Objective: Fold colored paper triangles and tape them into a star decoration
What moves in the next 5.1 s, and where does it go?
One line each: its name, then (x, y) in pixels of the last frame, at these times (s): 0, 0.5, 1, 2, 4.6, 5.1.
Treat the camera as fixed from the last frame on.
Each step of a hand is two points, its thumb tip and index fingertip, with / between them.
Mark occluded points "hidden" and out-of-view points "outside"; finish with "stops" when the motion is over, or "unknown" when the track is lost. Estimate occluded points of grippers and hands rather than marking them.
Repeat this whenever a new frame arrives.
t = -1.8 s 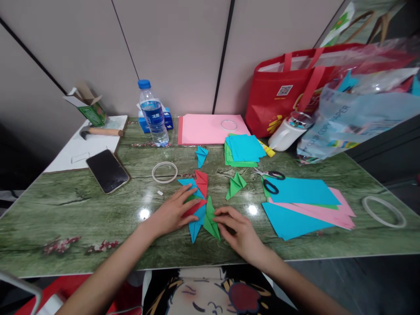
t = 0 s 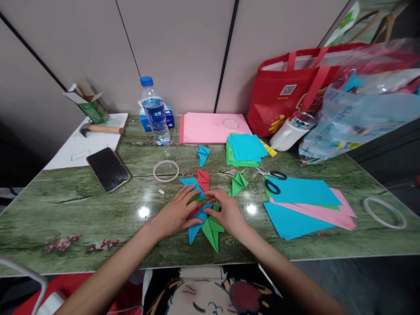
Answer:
right hand: (206, 210)/(203, 197) (218, 216)/(221, 204) (214, 218)/(211, 208) (211, 222)/(209, 206) unknown

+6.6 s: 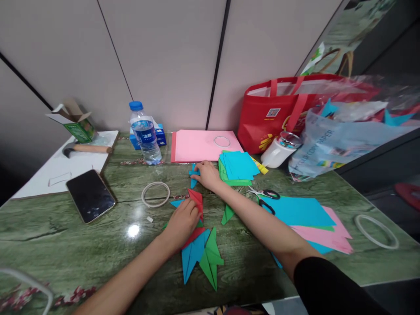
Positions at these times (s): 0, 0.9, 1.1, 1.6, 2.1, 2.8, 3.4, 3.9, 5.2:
blue folded paper piece: (194, 175) (212, 204) (212, 203) (212, 201) stops
left hand: (201, 214)/(198, 216) (196, 210)/(202, 194) (196, 210)/(201, 192) (198, 210)/(203, 196) stops
right hand: (192, 177)/(195, 172) (212, 202)/(211, 197) (211, 201)/(212, 200) (211, 204)/(211, 196) (208, 205)/(210, 198) (207, 209)/(207, 202) (207, 210)/(205, 201) (206, 211)/(205, 200) (213, 200)/(211, 195)

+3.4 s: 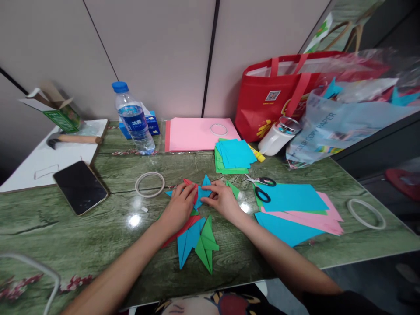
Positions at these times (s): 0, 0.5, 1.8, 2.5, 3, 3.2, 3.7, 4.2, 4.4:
right hand: (202, 199)/(199, 191) (201, 200)/(200, 190) (208, 189)/(206, 184) (207, 190)/(205, 184) (205, 191)/(205, 187) (205, 190)/(204, 186) (206, 189)/(205, 186) (208, 192)/(203, 187) (207, 192)/(202, 188)

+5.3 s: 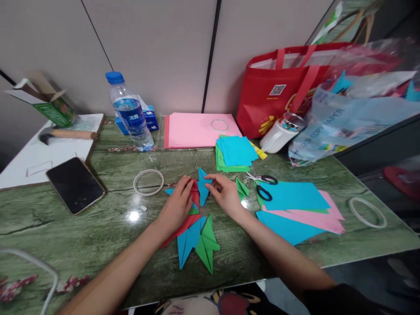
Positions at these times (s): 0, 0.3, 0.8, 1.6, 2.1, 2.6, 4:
right hand: (206, 184)/(204, 180) (205, 185)/(205, 179) (205, 182)/(207, 179) (204, 186)/(206, 181) (203, 193)/(201, 188) (205, 205)/(196, 194) (207, 205)/(197, 198)

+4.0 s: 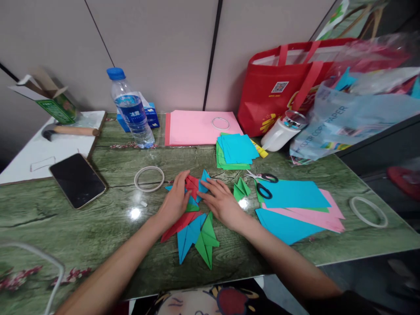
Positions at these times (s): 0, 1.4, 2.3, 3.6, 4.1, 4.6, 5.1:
left hand: (188, 190)/(190, 173) (191, 192)/(199, 184) (188, 189)/(197, 180) (191, 192)/(198, 183) (192, 193)/(198, 183) (191, 194)/(200, 187) (191, 195)/(201, 187)
right hand: (206, 202)/(197, 195) (205, 200)/(198, 193) (202, 198)/(197, 188) (199, 202)/(200, 196) (201, 198)/(199, 194) (205, 194)/(202, 190) (207, 192)/(203, 191)

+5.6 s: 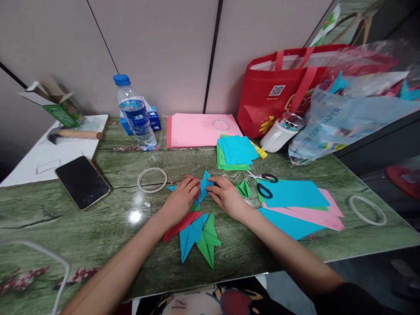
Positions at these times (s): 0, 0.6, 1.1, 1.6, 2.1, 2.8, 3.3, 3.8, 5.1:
white tape roll: (152, 180) (152, 180) (152, 180) (156, 179) (168, 165) (200, 185) (182, 170) (178, 166) (161, 158)
black-handled scissors: (261, 182) (261, 182) (261, 182) (261, 182) (261, 182) (261, 182) (261, 184) (276, 177) (236, 224)
left hand: (194, 195)/(202, 188) (194, 195)/(203, 189) (193, 194)/(199, 189) (170, 182)/(167, 180) (167, 178)/(166, 180) (192, 193)/(191, 204) (179, 181)/(171, 179) (174, 179)/(176, 170) (173, 184)/(172, 176)
right hand: (209, 192)/(204, 191) (210, 193)/(205, 190) (212, 184)/(209, 179) (216, 183)/(212, 179) (213, 183)/(206, 168) (210, 181)/(202, 174) (263, 186)/(258, 177) (277, 179)/(272, 167) (221, 238)/(217, 212)

